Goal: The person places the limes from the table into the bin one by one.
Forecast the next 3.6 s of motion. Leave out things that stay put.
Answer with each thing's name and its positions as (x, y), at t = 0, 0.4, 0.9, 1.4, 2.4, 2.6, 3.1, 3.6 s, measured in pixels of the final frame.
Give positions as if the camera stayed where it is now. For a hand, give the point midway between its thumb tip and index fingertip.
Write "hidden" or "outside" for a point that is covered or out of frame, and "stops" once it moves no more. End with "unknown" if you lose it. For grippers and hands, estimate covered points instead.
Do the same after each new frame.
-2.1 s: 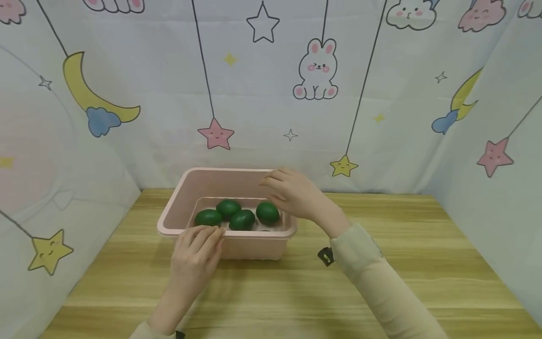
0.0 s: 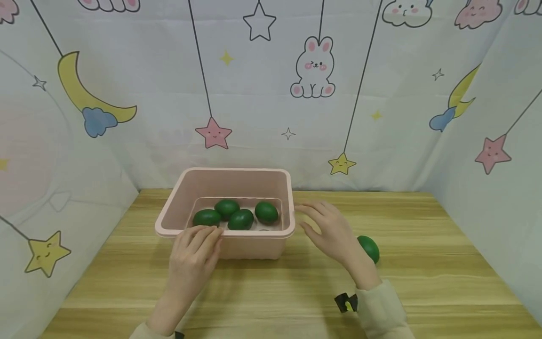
right hand: (293, 215) (306, 218) (318, 223) (328, 226) (346, 234) (346, 236) (346, 239) (348, 242)

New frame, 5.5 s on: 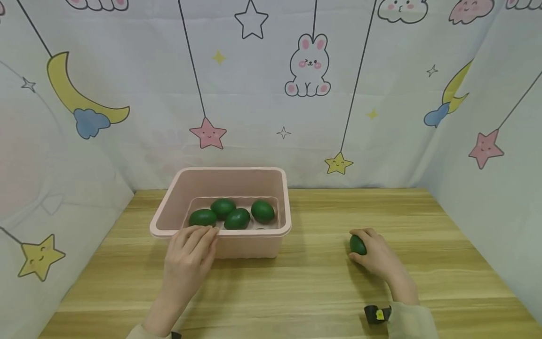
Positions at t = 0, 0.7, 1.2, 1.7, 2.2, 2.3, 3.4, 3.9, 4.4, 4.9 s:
green lime: (361, 246) (358, 245) (358, 244) (355, 243) (354, 236) (353, 235) (342, 225) (337, 222) (332, 218) (326, 214)
right hand: (344, 240) (342, 239) (341, 238) (338, 236) (337, 230) (337, 230) (325, 222) (320, 219) (315, 214) (310, 211)

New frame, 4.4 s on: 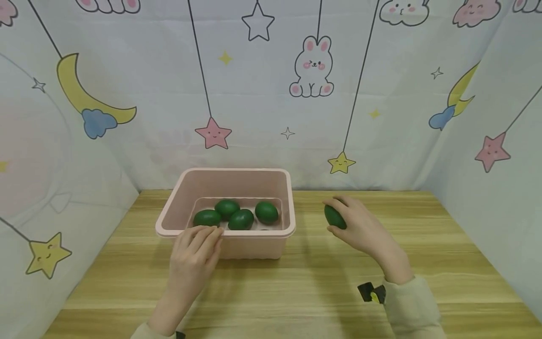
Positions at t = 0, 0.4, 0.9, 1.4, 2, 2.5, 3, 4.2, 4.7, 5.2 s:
green lime: (336, 218) (331, 213) (324, 206) (316, 199) (309, 189) (297, 186) (288, 186) (269, 191) (264, 193) (263, 199)
right hand: (320, 214) (315, 210) (307, 204) (299, 199) (292, 188) (281, 186) (272, 187) (256, 196) (252, 200) (251, 204)

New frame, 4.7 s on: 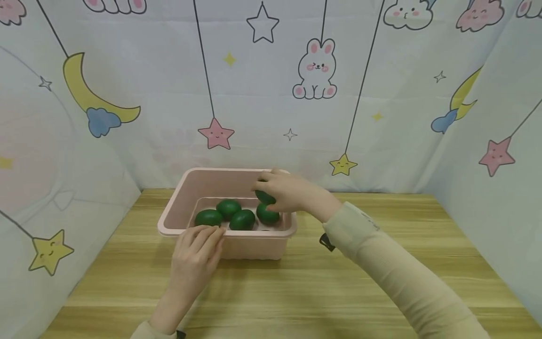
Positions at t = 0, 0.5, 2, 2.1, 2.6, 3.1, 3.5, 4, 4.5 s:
green lime: (267, 194) (265, 200) (266, 211) (266, 212) (268, 225) stops
right hand: (254, 200) (253, 204) (256, 213) (256, 212) (258, 209) (260, 208) (262, 204) (274, 195) (290, 197)

